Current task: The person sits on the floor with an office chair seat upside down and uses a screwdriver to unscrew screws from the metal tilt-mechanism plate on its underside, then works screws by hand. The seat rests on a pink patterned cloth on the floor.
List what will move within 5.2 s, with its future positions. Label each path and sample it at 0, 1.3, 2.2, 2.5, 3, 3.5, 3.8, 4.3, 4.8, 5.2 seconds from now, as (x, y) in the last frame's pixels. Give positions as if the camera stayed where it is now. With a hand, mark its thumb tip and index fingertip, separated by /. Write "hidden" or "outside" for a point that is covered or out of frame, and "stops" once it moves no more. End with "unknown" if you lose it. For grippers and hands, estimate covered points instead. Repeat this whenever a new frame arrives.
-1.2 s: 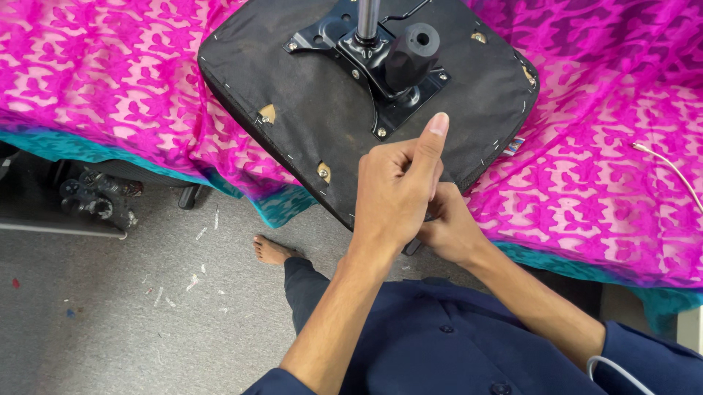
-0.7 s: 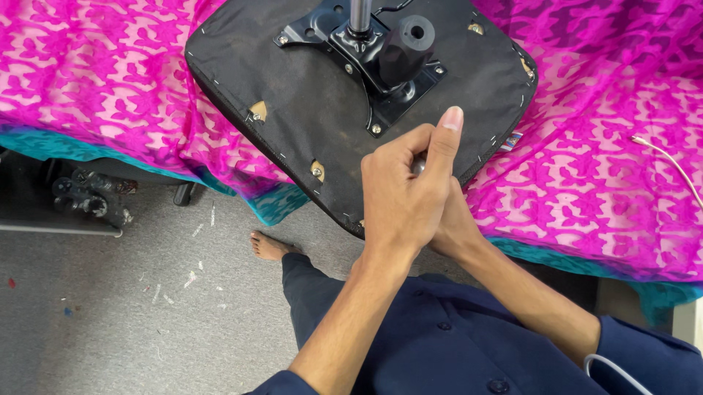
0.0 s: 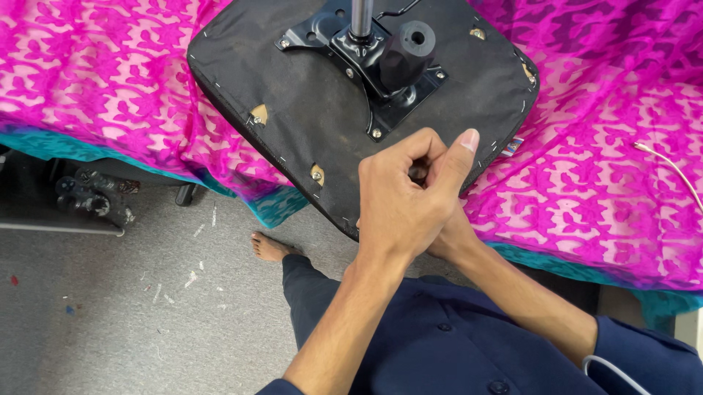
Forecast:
black-handled screwdriver: (417, 173) (408, 181) (394, 171) (402, 181) (392, 185) (387, 193) (391, 183) (396, 190) (385, 192) (378, 194)
left hand: (471, 136)/(437, 185) (457, 147)/(432, 200) (426, 128)/(411, 176) (435, 135)/(424, 187) (430, 141)/(414, 205) (425, 156)/(411, 216) (415, 146)/(407, 199) (430, 158)/(412, 207) (414, 163)/(396, 204) (408, 164)/(392, 207)
right hand: (381, 212)/(399, 180) (390, 215)/(395, 193) (395, 212)/(398, 208) (389, 206)/(404, 204) (392, 225)/(389, 218) (388, 227)/(383, 213) (383, 217)/(394, 209) (388, 225)/(387, 221) (385, 222)/(380, 222) (382, 223)/(380, 225)

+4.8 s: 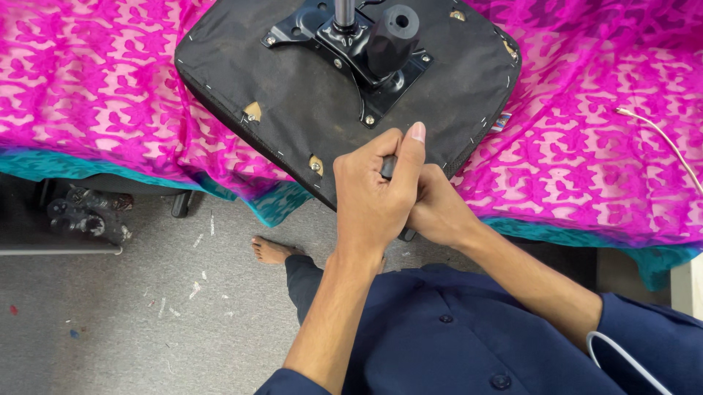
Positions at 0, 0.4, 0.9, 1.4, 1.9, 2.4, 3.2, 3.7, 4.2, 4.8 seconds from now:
black-handled screwdriver: (389, 167) (383, 169) (378, 160) (401, 154) (412, 150) (404, 153) (422, 139) (401, 143) (395, 142) (410, 149)
left hand: (418, 131)/(403, 175) (412, 132)/(399, 177) (399, 117)/(396, 159) (437, 104)/(432, 168) (453, 100)/(434, 154) (439, 100)/(425, 153) (458, 79)/(444, 134) (432, 93)/(424, 144) (422, 86)/(428, 137) (456, 101)/(435, 148)
right hand: (390, 200)/(385, 200) (387, 201)/(385, 203) (382, 200)/(388, 199) (399, 203)/(397, 193) (394, 189)/(401, 172) (387, 188)/(396, 176) (390, 191)/(382, 177) (393, 189)/(397, 188) (396, 194)/(391, 180) (388, 192)/(395, 155)

